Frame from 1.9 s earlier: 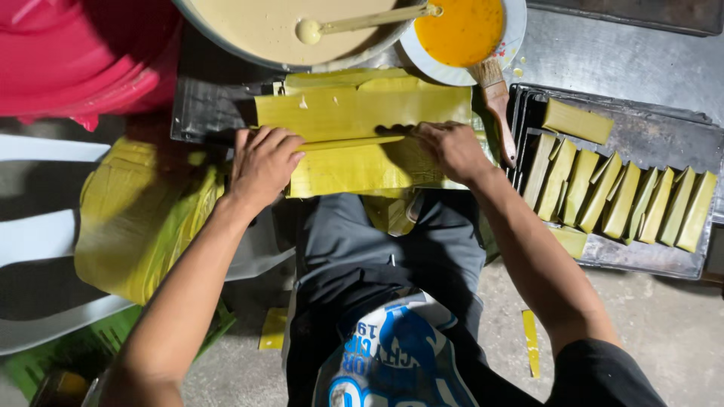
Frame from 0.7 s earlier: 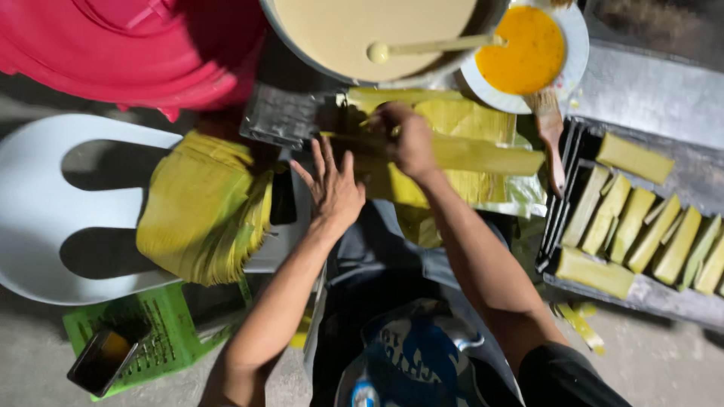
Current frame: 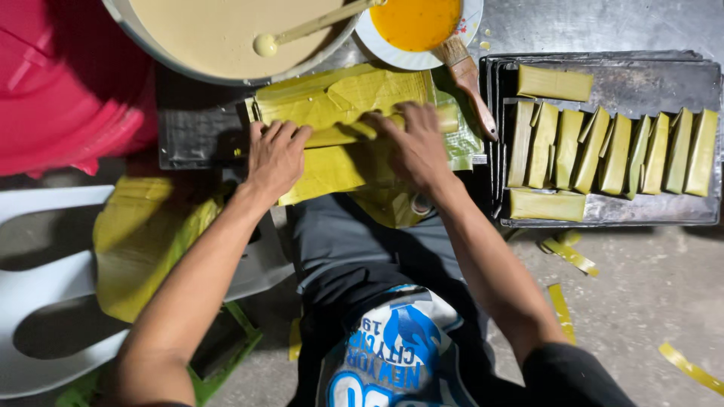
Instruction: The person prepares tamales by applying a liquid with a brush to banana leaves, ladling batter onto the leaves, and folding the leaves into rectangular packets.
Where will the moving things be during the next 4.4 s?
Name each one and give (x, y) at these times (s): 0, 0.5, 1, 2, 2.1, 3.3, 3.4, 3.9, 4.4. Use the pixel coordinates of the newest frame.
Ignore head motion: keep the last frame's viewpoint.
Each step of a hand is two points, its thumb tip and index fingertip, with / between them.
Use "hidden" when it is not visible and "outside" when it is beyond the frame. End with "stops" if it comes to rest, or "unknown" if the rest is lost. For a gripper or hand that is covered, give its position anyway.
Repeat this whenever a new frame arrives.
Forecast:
banana leaf wrapper: (356, 130) (324, 135) (337, 121) (341, 124) (330, 123) (651, 145) (680, 149) (719, 190) outside
left hand: (299, 148)/(308, 129) (287, 163)/(293, 132) (271, 160)/(257, 135) (310, 164)/(320, 144) (307, 165)/(319, 148) (529, 193)/(528, 167) (520, 198)/(520, 165) (400, 144)/(401, 124) unknown
right hand: (400, 153)/(383, 122) (357, 152)/(359, 108) (364, 153)/(371, 111) (415, 104)/(415, 86) (400, 100)/(397, 74) (593, 165)/(586, 159) (637, 173)/(628, 168) (681, 209)/(715, 210) (669, 186)/(700, 198)

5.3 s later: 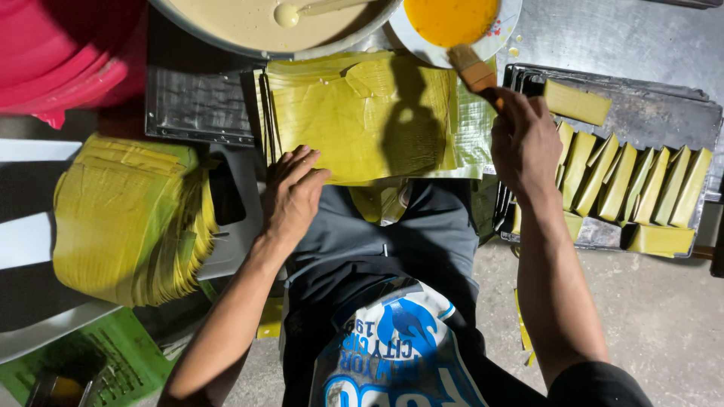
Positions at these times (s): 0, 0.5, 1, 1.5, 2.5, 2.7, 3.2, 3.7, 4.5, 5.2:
wooden-handled basting brush: (482, 81) (455, 110) (435, 139) (499, 101) stops
small long-handled ladle: (322, 8) (322, 8) (322, 8) outside (384, 16) (375, 103) (415, 141) (401, 103) (370, 18) (370, 18)
banana leaf wrapper: (360, 122) (360, 122) (360, 122) (360, 122) (360, 122) (360, 122) (360, 122) (357, 120) (371, 141) (355, 119)
torn banana leaf scrap: (390, 81) (439, 213) hidden hidden hidden hidden hidden hidden hidden hidden
left hand: (327, 183)/(332, 177) (336, 194)/(334, 179) (310, 184)/(317, 167) (311, 171)/(311, 162) (318, 166)/(317, 162) (318, 167)/(318, 160) (323, 183)/(326, 172) (324, 187)/(324, 176) (327, 160)/(325, 152) (323, 129)/(322, 124)
right hand: (507, 114)/(503, 89) (477, 153)/(469, 128) (449, 161)/(443, 145) (419, 18)/outside outside (423, 83)/(414, 78) (444, 153)/(437, 144) unknown

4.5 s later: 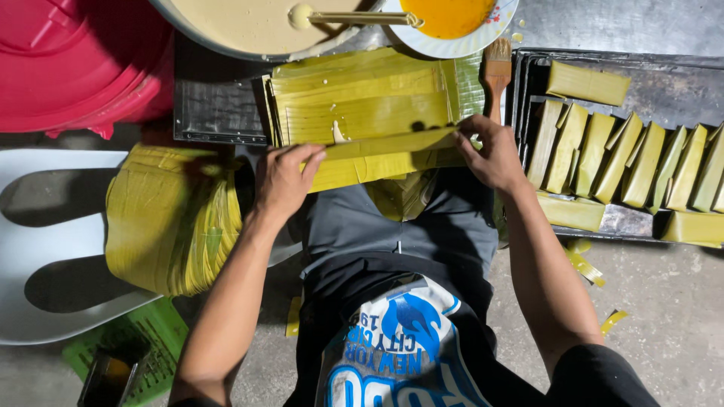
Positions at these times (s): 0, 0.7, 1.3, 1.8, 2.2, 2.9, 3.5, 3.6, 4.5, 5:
metal baking tray: (622, 149) (622, 149) (622, 149) (622, 149) (622, 149) (622, 149) (622, 149) (622, 149) (586, 185) outside
banana leaf wrapper: (373, 138) (356, 116) (354, 131) (366, 136) (366, 134) (569, 136) (716, 89) stops
left hand: (322, 154)/(320, 146) (319, 125)/(319, 121) (300, 117)/(284, 103) (343, 148)/(318, 103) (313, 151)/(330, 141) (521, 128)/(527, 109) (654, 106)/(658, 91) (602, 130)/(597, 115) (457, 203)/(449, 212) outside
right hand: (454, 134)/(459, 129) (390, 118)/(390, 104) (385, 163)/(401, 125) (410, 147)/(418, 121) (396, 122)/(402, 115) (615, 149)/(622, 132) outside outside outside outside

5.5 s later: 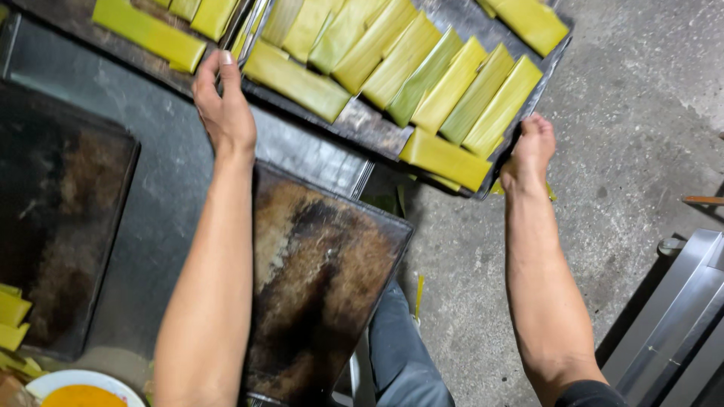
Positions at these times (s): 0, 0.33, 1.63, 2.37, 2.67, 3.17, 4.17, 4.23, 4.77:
wooden-handled basting brush: (192, 397) (192, 397) outside outside outside (180, 404) stops
metal baking tray: (402, 68) (381, 163) (381, 163) hidden hidden hidden hidden hidden hidden
left hand: (220, 50)/(219, 45) (271, 365)/(259, 327) outside outside outside outside outside outside outside
right hand: (532, 102)/(527, 101) (493, 237)/(499, 230) outside (182, 406)/(167, 405) outside outside outside outside outside

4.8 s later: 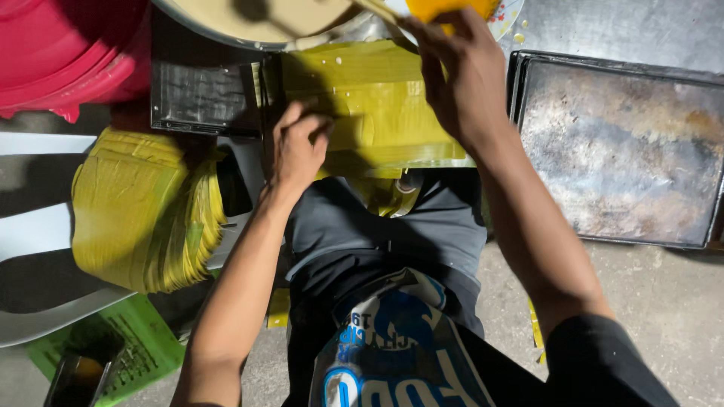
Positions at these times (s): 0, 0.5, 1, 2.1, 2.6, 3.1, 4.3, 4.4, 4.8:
wooden-handled basting brush: (487, 86) (487, 86) (487, 86) (487, 86) (487, 86) (487, 86) (468, 78) (483, 76) (478, 86)
small long-handled ladle: (376, 8) outside outside outside outside outside outside outside outside
banana leaf wrapper: (368, 119) (360, 106) (357, 130) (358, 127) (516, 153) (551, 143) (536, 143) stops
left hand: (328, 132)/(327, 122) (330, 110)/(327, 102) (317, 128)/(306, 114) (323, 142)/(333, 127) (497, 122)/(512, 103) (436, 132)/(441, 122) (313, 166)/(319, 150) (314, 167)/(319, 149) (310, 161)/(316, 152)
right hand: (428, 55)/(410, 28) (389, 101)/(383, 75) (397, 155)/(407, 115) (382, 143)/(385, 119) (508, 188)/(517, 172) (524, 165)/(548, 148) (473, 121)/(472, 100) (490, 106)/(492, 81) outside

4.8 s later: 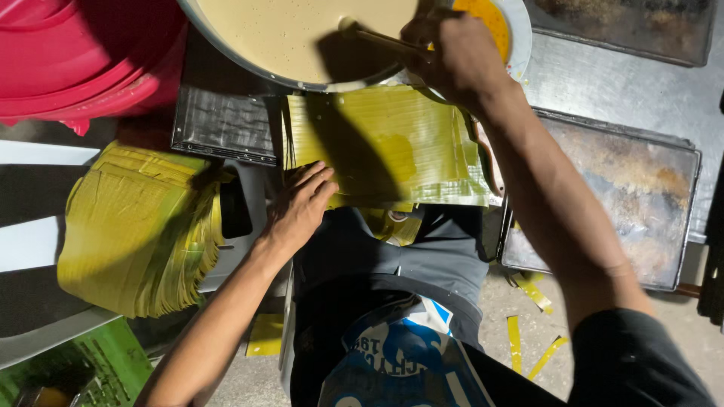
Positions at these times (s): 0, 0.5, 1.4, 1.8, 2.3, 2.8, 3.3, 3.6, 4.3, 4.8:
small long-handled ladle: (387, 41) outside (407, 82) (416, 62) stops
banana leaf wrapper: (379, 147) (379, 147) (379, 147) (381, 152) (389, 167) (383, 138) (375, 159) (368, 153) (384, 159) (387, 190)
left hand: (326, 193)/(333, 184) (331, 189)/(334, 181) (326, 192)/(328, 185) (323, 194)/(324, 187) (329, 187)/(328, 177) (330, 144)/(334, 116) (332, 167)/(330, 159) (329, 138)/(313, 117) (335, 172)/(356, 159) (375, 173)/(377, 167)
right hand: (423, 48)/(443, 48) (474, 6)/outside (450, 117)/(435, 98) (461, 172)/(454, 157) (457, 178)/(457, 169) (435, 138)/(437, 119) (405, 179)/(404, 149) (400, 187)/(415, 151) (420, 150)/(428, 142) (402, 206)/(404, 174)

